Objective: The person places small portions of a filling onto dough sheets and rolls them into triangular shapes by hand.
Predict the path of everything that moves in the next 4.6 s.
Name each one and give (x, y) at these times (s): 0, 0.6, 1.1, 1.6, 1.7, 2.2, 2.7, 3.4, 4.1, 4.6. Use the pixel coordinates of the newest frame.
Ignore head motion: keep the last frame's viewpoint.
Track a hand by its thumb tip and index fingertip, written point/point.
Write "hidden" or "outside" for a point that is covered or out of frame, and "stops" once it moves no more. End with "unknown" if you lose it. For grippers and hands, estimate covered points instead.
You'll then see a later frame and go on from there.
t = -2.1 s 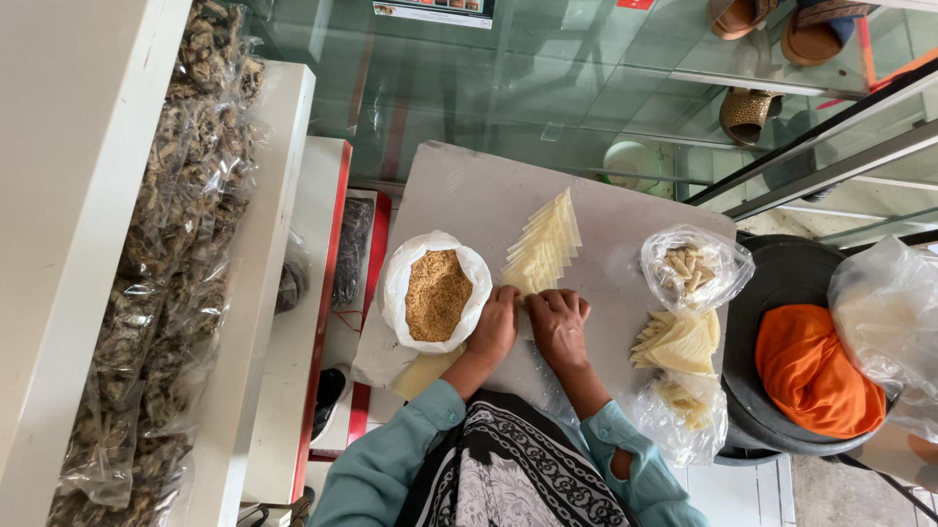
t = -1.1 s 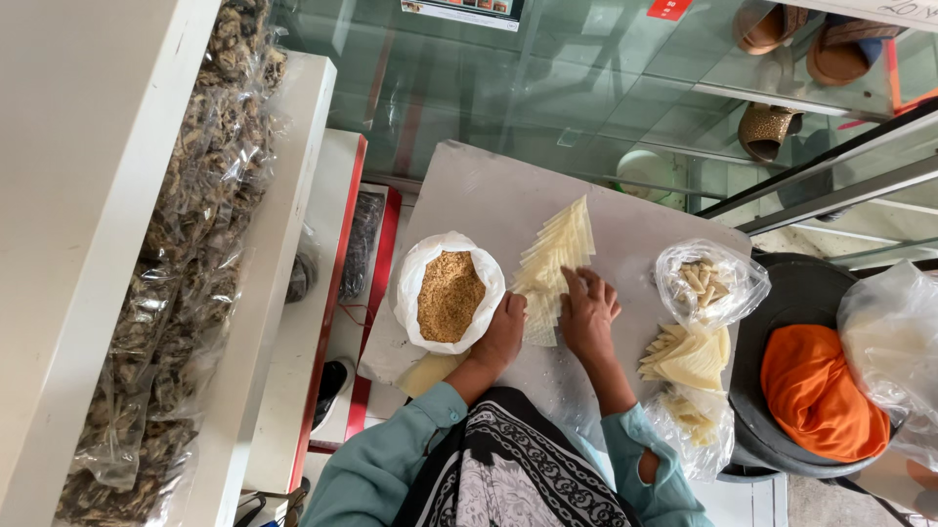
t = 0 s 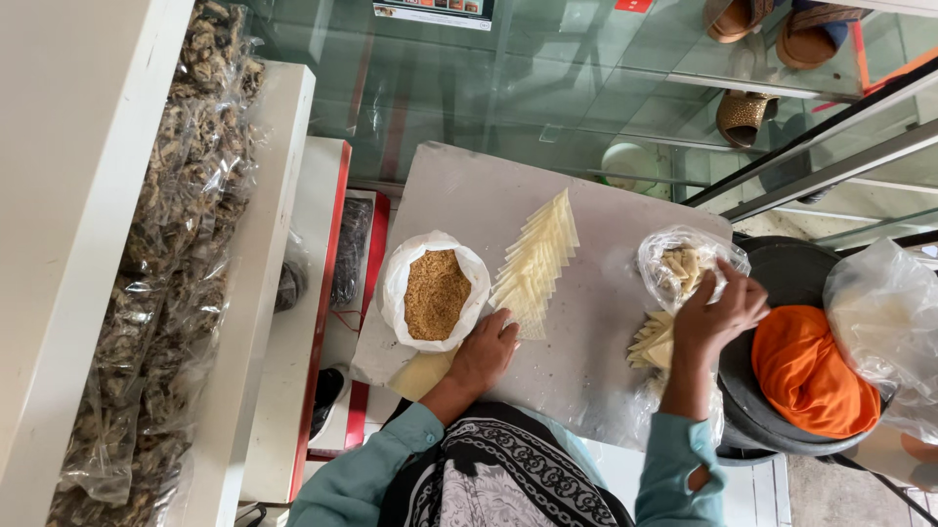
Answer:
pinch of brown filling: hidden hidden (456, 274) (496, 292) (514, 300) (518, 313) (520, 316) (520, 316) hidden hidden
left hand: (517, 347)/(515, 325) (508, 357)/(507, 340) (504, 355)/(508, 338) (512, 359)/(508, 324) (512, 358)/(509, 325) (512, 359)/(508, 328) (497, 336)/(501, 308) (506, 327)/(513, 300) (512, 325)/(521, 295) (511, 331)/(521, 316)
right hand: (713, 272)/(715, 264) (450, 304)/(450, 282) (457, 310)/(454, 299) (503, 293)/(502, 291) (518, 298)/(519, 297) (538, 334)/(523, 308) (546, 335)/(550, 323) (546, 327)/(547, 322) (535, 326)/(534, 316) (532, 331)/(531, 316)

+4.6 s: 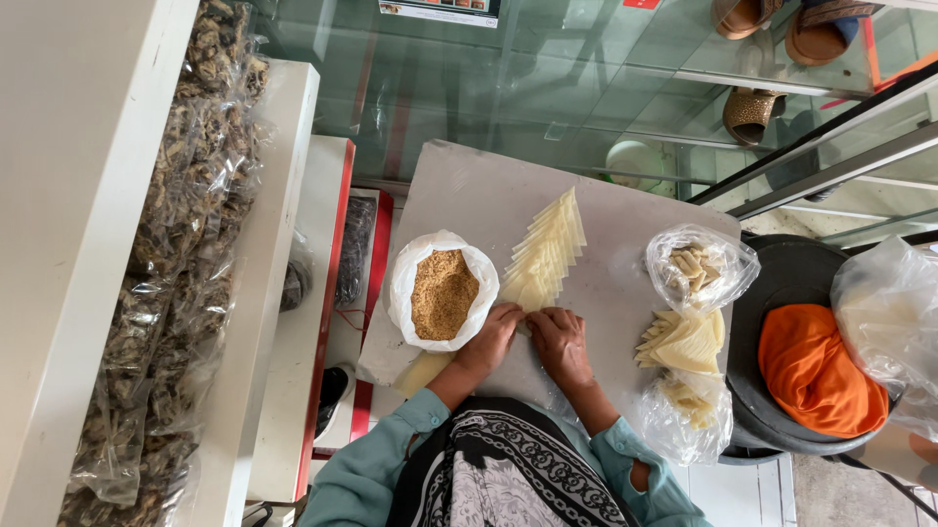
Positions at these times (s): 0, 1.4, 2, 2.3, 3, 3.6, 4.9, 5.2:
pale triangular dough sheet: (525, 316) (527, 305) (527, 305) (524, 303) (523, 301) (522, 299) hidden (555, 268)
left hand: (511, 327)/(521, 312) (511, 310)/(517, 297) stops
right hand: (532, 327)/(531, 312) (532, 313)/(530, 306) (532, 310)/(533, 299) (526, 316)/(529, 309) (530, 307)/(528, 304) (532, 306)/(527, 300) (535, 300)/(531, 262) (551, 296)/(560, 261)

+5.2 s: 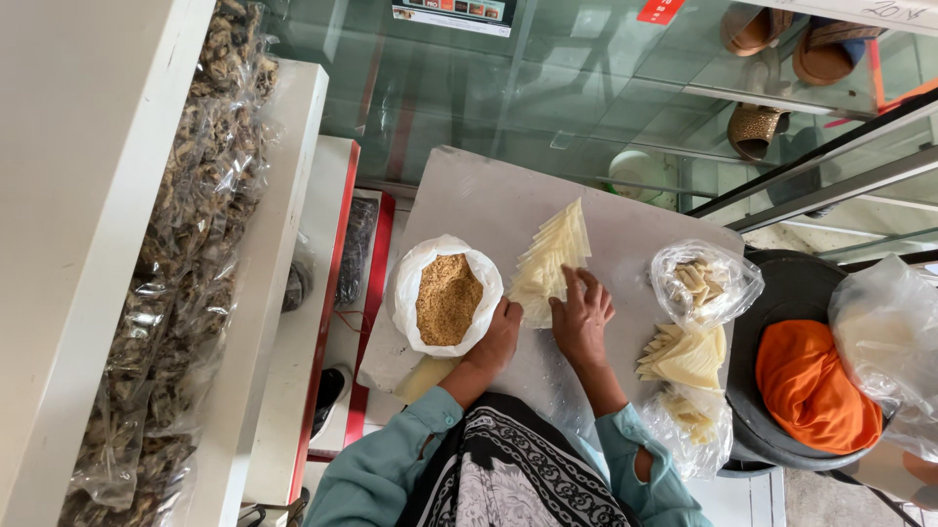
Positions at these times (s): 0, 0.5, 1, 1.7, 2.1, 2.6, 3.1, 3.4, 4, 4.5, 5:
pale triangular dough sheet: (564, 281) (549, 278) (690, 298) hidden hidden hidden hidden hidden hidden hidden hidden
pinch of brown filling: hidden hidden hidden hidden (454, 285) (506, 293) (526, 309) stops
left hand: (512, 321)/(512, 317) (513, 321)/(511, 319) (519, 327)/(512, 321) (508, 353)/(511, 330) (510, 346)/(515, 319) (514, 345)/(516, 319) (518, 343)/(518, 317) (510, 344)/(515, 318) (508, 329)/(505, 307) (511, 330)/(512, 303) (507, 345)/(516, 324)
right hand: (556, 305)/(566, 271) (542, 284)/(546, 276) (681, 281)/(683, 280) (465, 319)/(464, 302) (461, 315)/(463, 304) (509, 293)/(505, 294) (534, 319)/(527, 306) (546, 318)/(540, 306) (521, 310)/(523, 291) (458, 312)/(456, 308) (451, 304)/(453, 301)

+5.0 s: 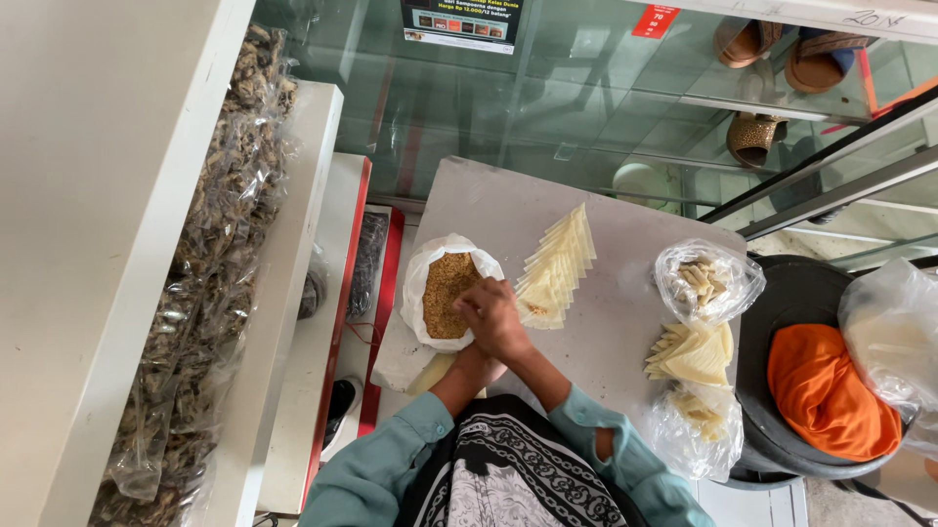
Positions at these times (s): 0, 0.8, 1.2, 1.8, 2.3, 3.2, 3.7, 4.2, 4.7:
pinch of brown filling: (459, 305) (539, 310) (539, 311) (537, 312) (537, 312) hidden hidden hidden hidden
left hand: (515, 348)/(523, 327) (512, 333)/(512, 317) (512, 326)/(509, 304) (515, 324)/(514, 309) (517, 319)/(522, 294) (520, 326)/(530, 311) (524, 324)/(531, 309) (525, 324)/(533, 311) (529, 333)/(534, 313)
right hand: (459, 305)/(461, 302) (544, 313)/(544, 308) (547, 314)/(548, 307) (554, 327)/(560, 322) (552, 328)/(565, 325) (559, 321)/(552, 313) (539, 321)/(543, 310) (540, 327)/(540, 315) (543, 328)/(541, 316)

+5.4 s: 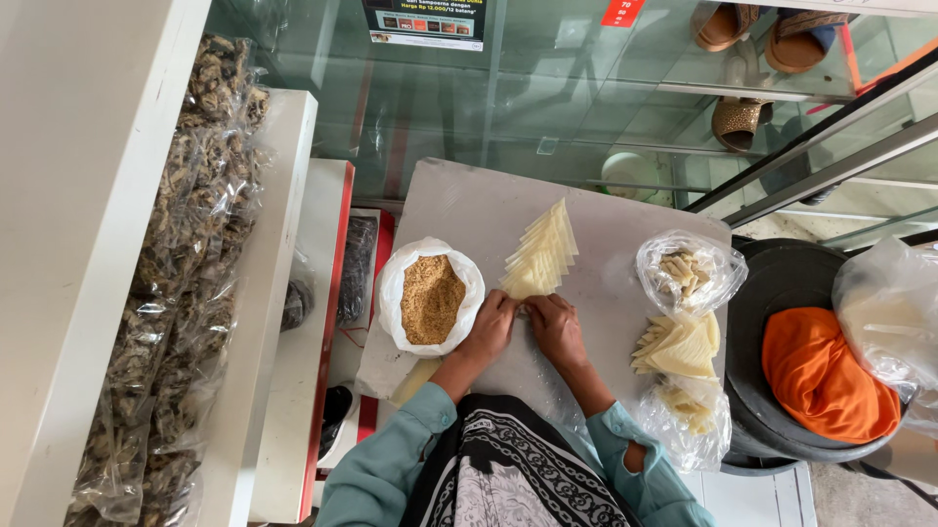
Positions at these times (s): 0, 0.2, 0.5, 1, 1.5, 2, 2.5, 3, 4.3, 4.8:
pale triangular dough sheet: (519, 305) (520, 300) (520, 299) (519, 301) (518, 298) (517, 294) (517, 289) (515, 289) (554, 263) (689, 272)
left hand: (509, 315)/(517, 305) (505, 310)/(516, 294) (509, 301)/(511, 294) (507, 307)/(514, 300) (504, 304)/(511, 296) (507, 295)/(508, 289) (506, 301)/(510, 292) (503, 297)/(502, 287) (502, 299)/(505, 295) (510, 302)/(509, 297)
right hand: (531, 309)/(529, 300) (529, 306)/(530, 298) (527, 312)/(524, 303) (527, 299)/(528, 295) (527, 300)/(523, 295) (525, 298)/(524, 295) (523, 297)/(521, 289) (530, 307)/(528, 279) (561, 259)/(552, 257) (704, 272)/(702, 266)

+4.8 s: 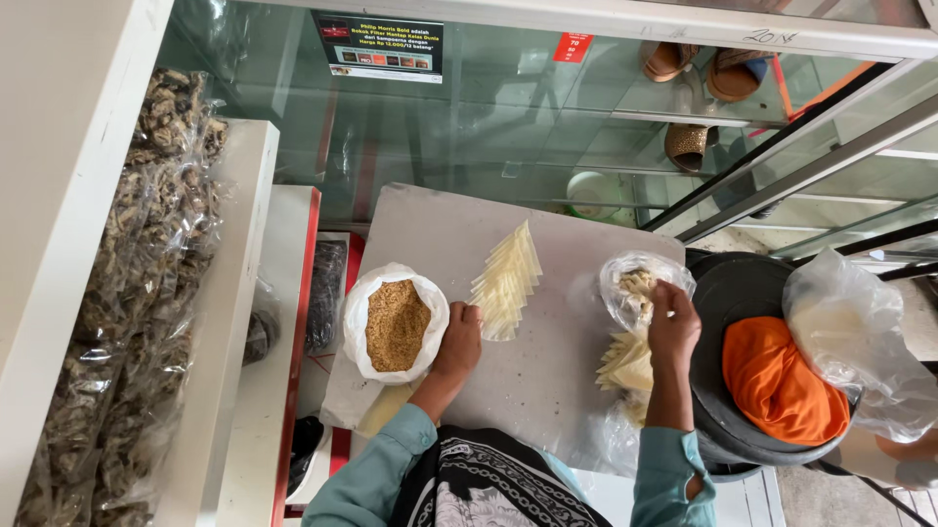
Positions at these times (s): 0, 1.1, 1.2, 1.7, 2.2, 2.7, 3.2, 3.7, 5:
pale triangular dough sheet: (651, 290) (501, 321) (500, 310) (649, 290) (642, 286) (652, 285) (520, 292) hidden hidden
left hand: (478, 323)/(476, 318) (488, 325)/(490, 311) (482, 321)/(481, 310) (477, 327)/(477, 319) (478, 328)/(476, 319) (474, 325)/(472, 312) (476, 318)/(467, 302) (480, 328)/(470, 316) (483, 324)/(479, 325)
right hand: (665, 291)/(663, 284) (492, 321)/(492, 308) (501, 309)/(499, 298) (642, 290)/(647, 280) (644, 294)/(647, 287) (642, 282)/(648, 275) (511, 292)/(513, 285) (411, 325)/(420, 310) (512, 293)/(507, 292)

